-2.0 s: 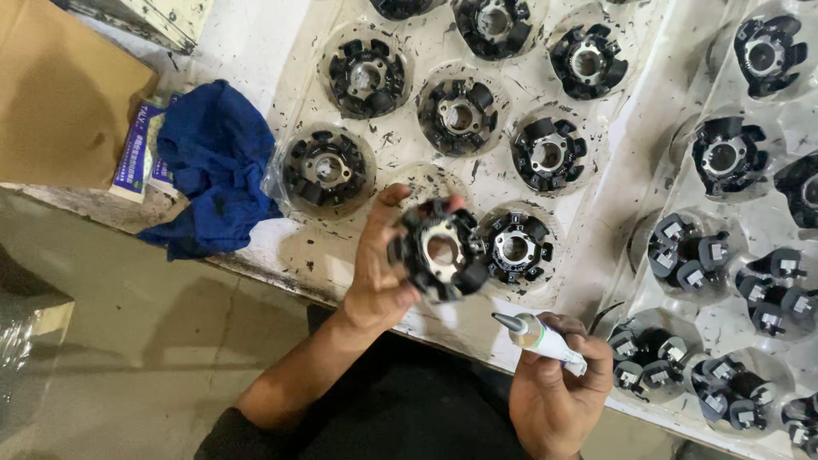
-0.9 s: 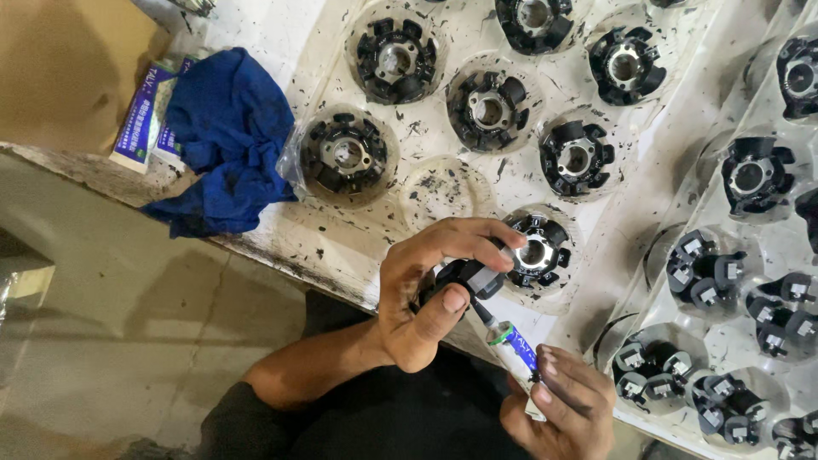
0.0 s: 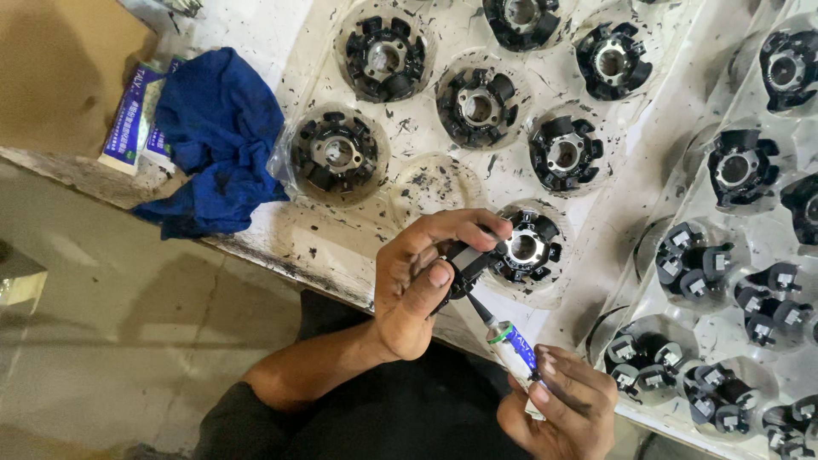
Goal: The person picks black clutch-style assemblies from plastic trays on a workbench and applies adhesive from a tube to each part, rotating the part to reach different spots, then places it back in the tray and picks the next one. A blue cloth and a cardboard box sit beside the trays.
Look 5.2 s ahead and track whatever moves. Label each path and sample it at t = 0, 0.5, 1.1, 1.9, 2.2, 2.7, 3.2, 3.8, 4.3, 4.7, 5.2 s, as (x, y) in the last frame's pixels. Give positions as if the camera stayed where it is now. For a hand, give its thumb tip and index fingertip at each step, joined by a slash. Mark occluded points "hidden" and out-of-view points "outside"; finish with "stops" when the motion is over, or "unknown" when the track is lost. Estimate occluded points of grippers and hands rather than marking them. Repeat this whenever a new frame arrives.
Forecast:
adhesive tube: (514, 351) (537, 359) (525, 356) (568, 365) (578, 356) (589, 329) (532, 356) (524, 361) (526, 363) (548, 361) (538, 357)
black clutch-style assembly: (458, 266) (451, 271) (454, 273) (443, 205) (436, 200) stops
black clutch-style assembly: (477, 106) (477, 106) (477, 106) (477, 106) (477, 106) (493, 281) (472, 284) (475, 281) (474, 272) stops
left hand: (441, 269)/(482, 245) (407, 244)/(452, 216) (412, 241)/(461, 226) (444, 189)/(461, 172) (507, 145)/(471, 117) (475, 337)/(496, 258) (470, 314)/(497, 261) (480, 307)/(503, 259) (469, 289)/(496, 251) (418, 250)/(464, 220) (428, 246)/(470, 225)
right hand: (509, 376)/(536, 384) (522, 373)/(572, 393) (510, 378)/(551, 390) (579, 388)/(613, 387) (595, 381)/(617, 374) (590, 360)/(612, 350) (541, 370)/(574, 387) (520, 381)/(555, 398) (506, 404)/(557, 401) (542, 366)/(582, 394) (532, 374)/(573, 395)

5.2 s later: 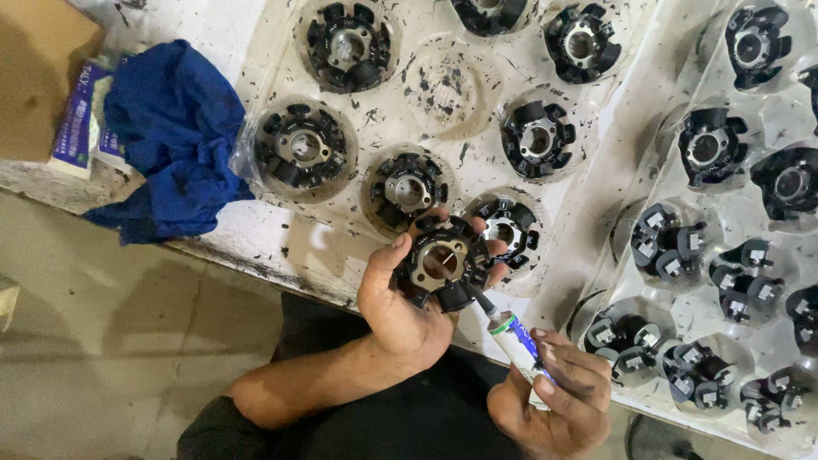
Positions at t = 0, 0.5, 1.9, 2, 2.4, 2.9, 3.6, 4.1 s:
adhesive tube: (516, 344) (523, 349) (622, 345) (609, 357) (527, 344) (520, 376) stops
black clutch-style assembly: (441, 262) (437, 252) (450, 95) stops
black clutch-style assembly: (537, 139) (537, 139) (572, 318) (555, 373) (480, 291) (463, 341) (460, 330) (455, 317)
left hand: (399, 237)/(442, 214) (395, 219)/(445, 209) (556, 361)/(539, 303) (557, 430)/(533, 346) (432, 265)/(483, 225) (456, 358)/(482, 295) (457, 332)/(487, 292) (448, 315)/(477, 277)
right hand: (511, 361)/(550, 380) (528, 363)/(571, 378) (632, 377)/(637, 357) (618, 384)/(630, 361) (545, 363)/(565, 350) (520, 390)/(559, 406) (502, 396)/(542, 411) (516, 391)/(546, 415)

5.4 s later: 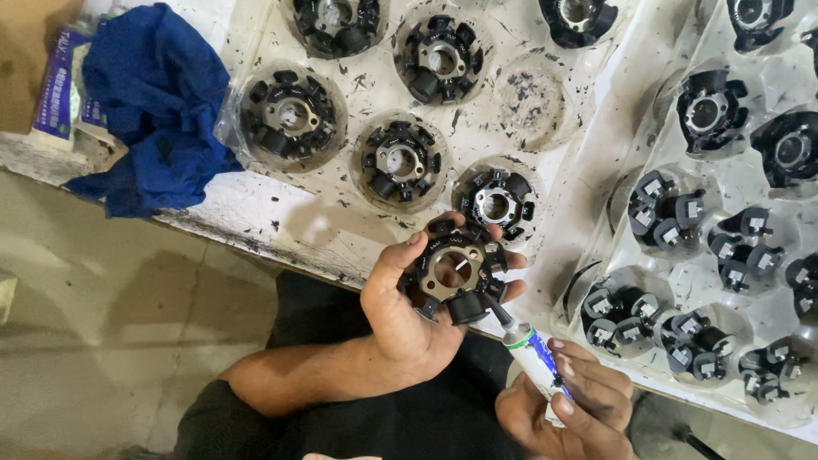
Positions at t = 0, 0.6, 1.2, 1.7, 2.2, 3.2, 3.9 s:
adhesive tube: (537, 362) (573, 363) (623, 405) (637, 374) (573, 348) (514, 347) (522, 348)
black clutch-style assembly: (452, 268) (463, 188) (546, 91) (538, 97) stops
black clutch-style assembly: (495, 204) (495, 204) (495, 204) (495, 204) (465, 217) (459, 266) (455, 251)
left hand: (411, 237)/(458, 221) (420, 146)/(467, 151) (556, 156)/(556, 141) (537, 261)/(506, 216) (437, 271)/(441, 164) (453, 281)/(483, 243) (429, 250)/(466, 230)
right hand: (532, 361)/(574, 391) (569, 378)/(618, 397) (626, 426)/(670, 433) (641, 394)/(672, 392) (569, 357)/(607, 362) (510, 359)/(550, 377) (510, 363)/(554, 385)

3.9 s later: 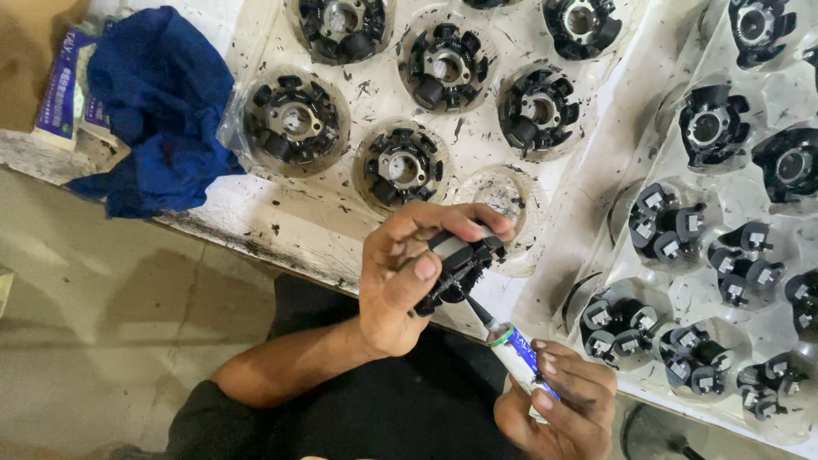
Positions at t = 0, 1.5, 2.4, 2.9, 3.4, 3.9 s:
adhesive tube: (519, 359) (589, 354) (568, 342) (559, 315) (532, 344) (515, 353)
black clutch-style assembly: (454, 264) (512, 205) (496, 209) stops
black clutch-style assembly: hidden hidden hidden (426, 213) (419, 238) (445, 286)
left hand: (428, 262)/(465, 241) (519, 184)/(532, 174) unknown
right hand: (507, 373)/(551, 398) (594, 370)/(633, 395) (582, 363)/(608, 377) (560, 336)/(593, 326) (532, 352)/(570, 375) (520, 357)/(554, 385)

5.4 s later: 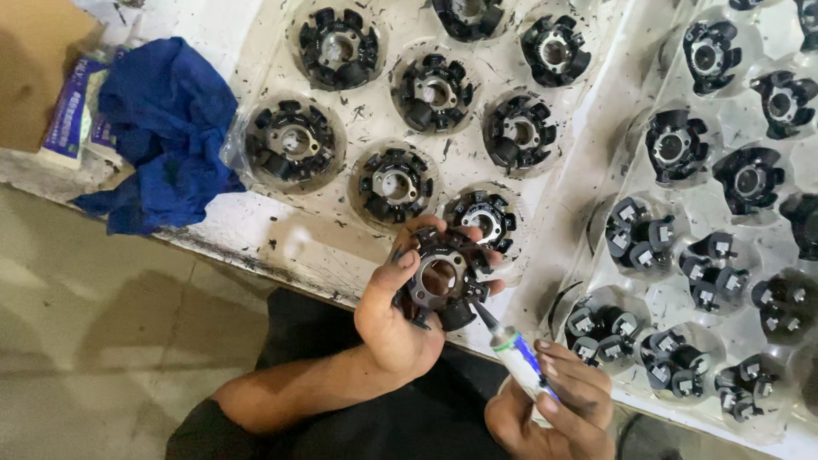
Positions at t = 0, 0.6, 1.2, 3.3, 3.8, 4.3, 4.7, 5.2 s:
adhesive tube: (520, 364) (515, 361) (506, 362) (434, 319) (457, 314) (484, 335) (478, 354) (480, 360)
black clutch-style assembly: (441, 277) (444, 275) (443, 278) outside stops
black clutch-style assembly: hidden hidden hidden hidden (433, 11) (401, 244) (413, 287) (412, 282)
left hand: (405, 256)/(438, 224) (405, 246)/(448, 231) (399, 244)/(451, 235) unknown
right hand: (504, 379)/(555, 393) (510, 369)/(547, 394) (503, 377)/(535, 392) (440, 334)/(467, 340) (464, 327)/(489, 327) (492, 345)/(526, 354) (483, 364)/(512, 382) (480, 379)/(495, 389)

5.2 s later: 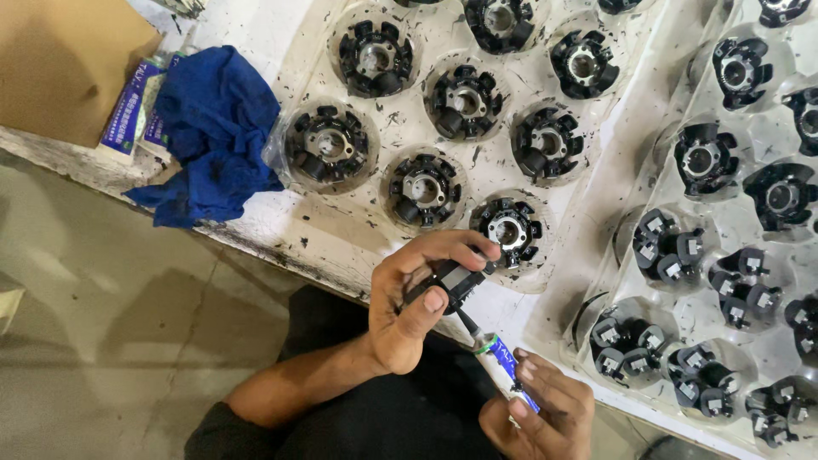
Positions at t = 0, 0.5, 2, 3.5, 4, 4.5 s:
adhesive tube: (502, 367) (505, 368) (518, 365) (452, 344) (463, 336) (550, 376)
black clutch-style assembly: (498, 20) (498, 20) (498, 20) (498, 20) (512, 24) (466, 256)
left hand: (438, 293)/(473, 261) (413, 268)/(457, 244) (409, 247)/(453, 232) (512, 11)/(487, 2) (535, 49)/(514, 9) (439, 315)/(455, 201)
right hand: (502, 386)/(518, 395) (511, 380)/(527, 399) (497, 390)/(551, 398) (452, 365)/(473, 370) (463, 349)/(485, 361) (555, 400)/(580, 379)

